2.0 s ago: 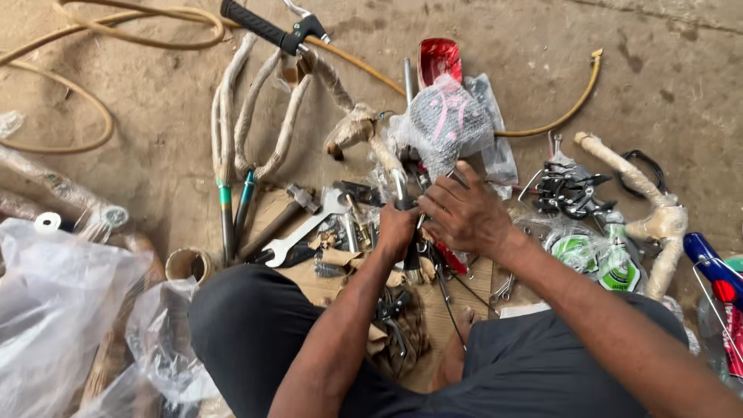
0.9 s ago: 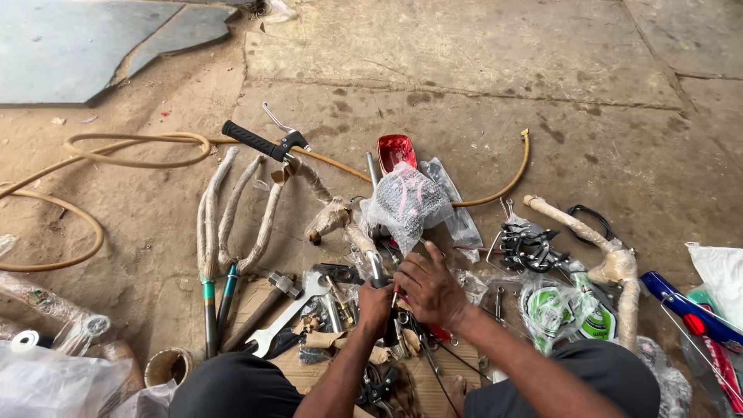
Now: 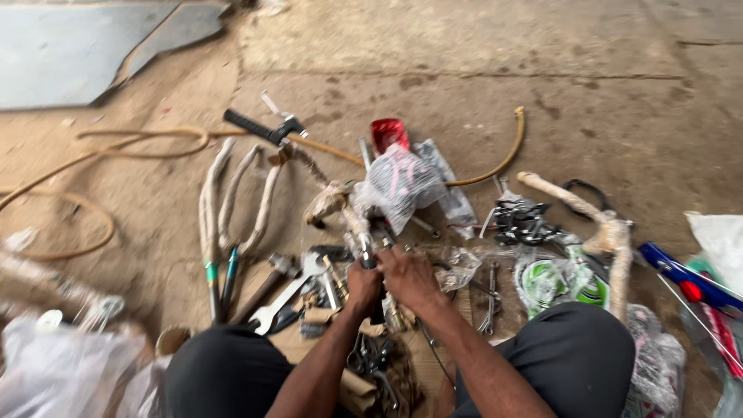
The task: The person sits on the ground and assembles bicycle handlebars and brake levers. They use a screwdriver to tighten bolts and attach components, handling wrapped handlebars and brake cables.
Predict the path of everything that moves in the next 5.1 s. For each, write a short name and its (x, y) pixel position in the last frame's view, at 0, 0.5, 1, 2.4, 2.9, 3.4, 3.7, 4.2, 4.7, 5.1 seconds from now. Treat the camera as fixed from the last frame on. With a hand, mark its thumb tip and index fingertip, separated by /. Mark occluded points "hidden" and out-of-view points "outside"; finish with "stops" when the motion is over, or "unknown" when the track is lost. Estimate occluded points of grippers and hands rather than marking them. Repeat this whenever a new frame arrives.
wrapped handlebar with black grips and brake levers: (333, 200) (334, 198) (324, 181) (176, 259) (193, 243) (200, 240) (265, 200) (358, 183) (369, 223) (348, 244)
left hand: (383, 264)/(382, 258) (390, 266)/(378, 265) (393, 265)/(377, 250) (215, 248)/(202, 249) (233, 234)/(229, 241) (242, 234)/(228, 232) (298, 200)/(298, 203) (398, 188)/(396, 195) (410, 222)/(412, 220) (353, 228)/(367, 216)
right hand: (385, 259)/(384, 252) (405, 260)/(408, 260) (358, 223)/(353, 229) outside (99, 415)/(82, 390) (195, 354)/(176, 328) (286, 327)/(271, 302) (424, 272)/(420, 253) (444, 282)/(438, 260) (384, 298)/(382, 274)

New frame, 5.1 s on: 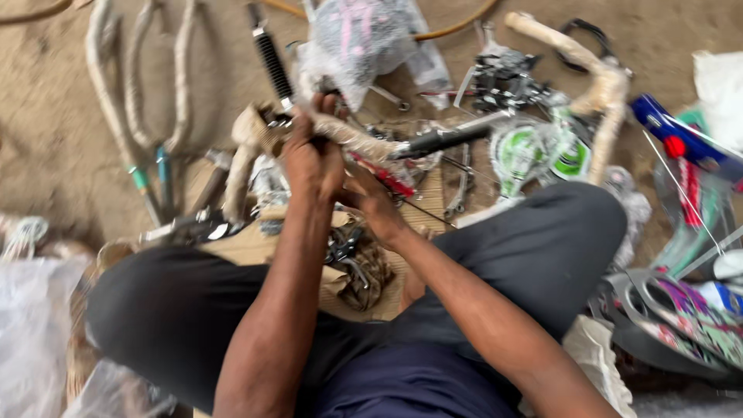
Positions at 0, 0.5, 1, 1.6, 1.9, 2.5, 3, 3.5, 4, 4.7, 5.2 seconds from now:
wrapped handlebar with black grips and brake levers: (290, 130) (319, 139) (322, 156) (340, 136) (347, 186) (338, 193) (342, 194) (340, 195) (327, 199) (334, 197) (334, 197)
left hand: (293, 108)/(311, 91) (320, 137)/(340, 135) (190, 120)/(204, 74) (243, 93)/(267, 119) (242, 142)/(263, 136) (211, 161)/(244, 144) (206, 132)/(232, 130) (218, 146)/(227, 142) (212, 171)/(229, 172) (213, 174)/(234, 166) (218, 175)/(235, 164)
right hand: (340, 191)/(337, 163) (400, 105)/(345, 107) (439, 79)/(367, 94) (411, 69)/(376, 98) (373, 147)/(343, 160) (346, 203)/(348, 208) (338, 210)/(331, 216) (337, 205)/(327, 199) (337, 196)/(337, 199) (337, 205)/(329, 202) (330, 221)/(317, 228)

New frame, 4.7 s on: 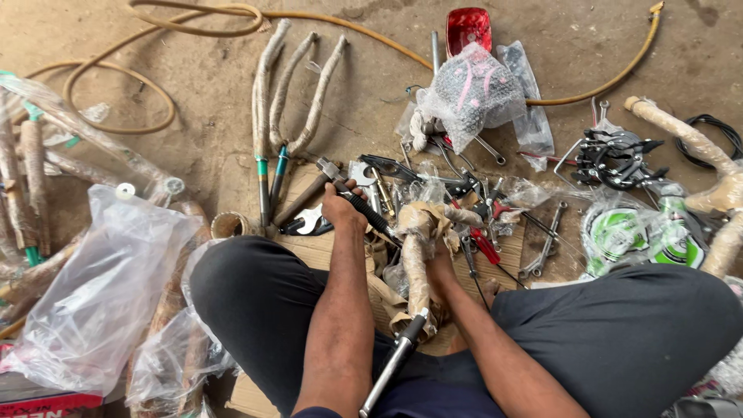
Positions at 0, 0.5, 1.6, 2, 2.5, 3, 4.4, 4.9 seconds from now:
wrapped handlebar with black grips and brake levers: (417, 225) (418, 225) (418, 225) (414, 222) (414, 220) (411, 223) (735, 81) outside
left hand: (321, 178)/(340, 176) (324, 180)/(341, 174) (347, 172)/(342, 174) (343, 173)/(341, 175) (344, 176)/(340, 177) (344, 176)/(340, 178) (472, 149)/(461, 143) (421, 212)/(410, 203)
right hand: (418, 233)/(409, 230) (408, 246)/(394, 250) (428, 245)/(424, 233) (421, 254)/(414, 246) (508, 236)/(516, 204) (484, 252)/(474, 250) (697, 80)/(695, 80) outside

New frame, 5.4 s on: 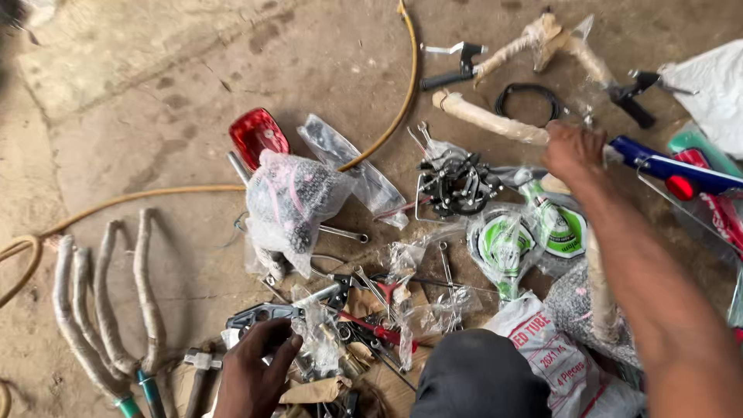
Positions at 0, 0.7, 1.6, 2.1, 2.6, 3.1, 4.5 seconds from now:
plastic-wrapped handlebar without grips: (569, 157) outside outside (90, 399) outside outside outside
left hand: (294, 342)/(284, 327) (351, 348)/(292, 306) outside/(240, 375) (174, 377)/(120, 382) (101, 386)/(151, 370) (86, 367)/(138, 365) (127, 353)/(163, 349)
right hand: (548, 144)/(550, 134) (254, 328)/(210, 282) (270, 322)/(237, 295) (250, 289)/(266, 247) (239, 337)/(246, 289) (221, 396)/(213, 393) outside

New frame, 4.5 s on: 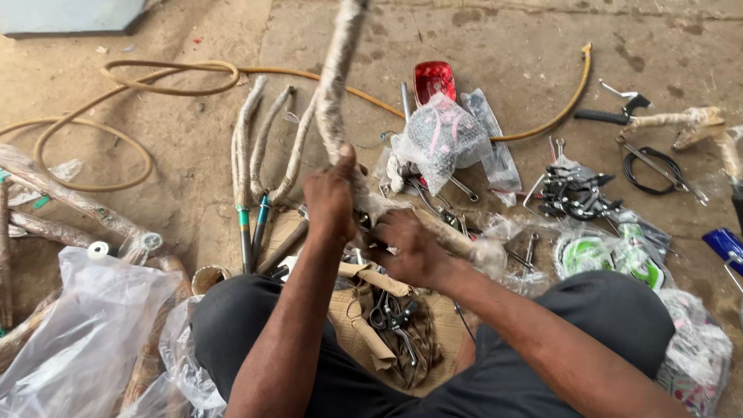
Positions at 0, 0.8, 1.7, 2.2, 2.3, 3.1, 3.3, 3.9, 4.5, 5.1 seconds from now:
plastic-wrapped handlebar without grips: (369, 211) (428, 203) (411, 196) (427, 210) (431, 213) (419, 192) (419, 194) (420, 194) (404, 194) (400, 190)
left hand: (350, 149)/(361, 165) (438, 171)/(414, 148) (399, 163)/(411, 201) (444, 253)/(432, 230) (446, 257)/(432, 236) (437, 207)/(435, 210) (437, 209)/(435, 218) (440, 220)/(430, 217) (430, 222)/(414, 222) (423, 204)/(390, 206)
right hand: (366, 249)/(375, 244) (421, 212)/(424, 193) (432, 229)/(436, 198) (436, 216)/(442, 208) (433, 219)/(441, 214) (452, 203)/(445, 197) (448, 202)/(443, 199) (449, 203)/(448, 201) (432, 217)/(430, 210) (532, 236)/(530, 232)

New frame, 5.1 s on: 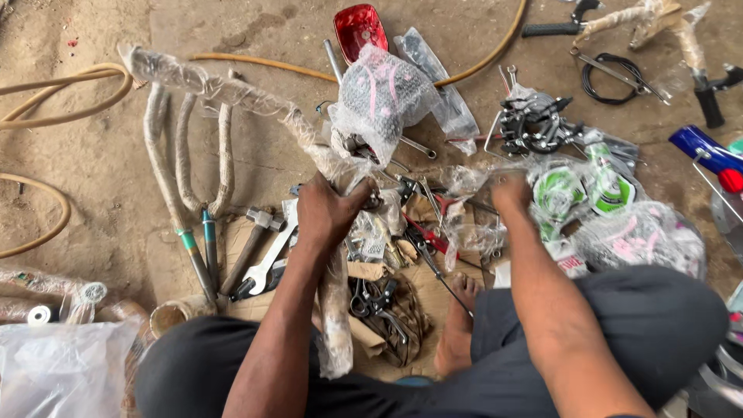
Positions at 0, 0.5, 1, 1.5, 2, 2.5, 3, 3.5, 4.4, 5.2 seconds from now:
plastic-wrapped handlebar without grips: (342, 174) (353, 171) (363, 155) (345, 150) (346, 146) (344, 159) (344, 167) (355, 150) (336, 179) (351, 163)
steel ring spanner: (501, 212) (499, 212) (545, 146) (452, 200) (408, 191) (422, 197) (416, 216) (399, 203) (399, 233) (391, 218)
left hand: (371, 185)/(338, 193) (385, 186)/(357, 192) (394, 178)/(365, 189) (377, 167)/(350, 172) (379, 166)/(354, 178) (376, 182)/(354, 183) (371, 190)/(345, 198) (382, 171)/(363, 179) (362, 200)/(336, 208) (386, 178)/(363, 197)
right hand: (499, 181)/(497, 176) (492, 199)/(511, 190) (555, 147)/(561, 140) (448, 236)/(437, 210) (416, 204)/(438, 205) (447, 219)/(439, 194) (426, 229)/(427, 226) (385, 216)/(398, 219) (449, 233)/(428, 231) (386, 227)/(385, 220)

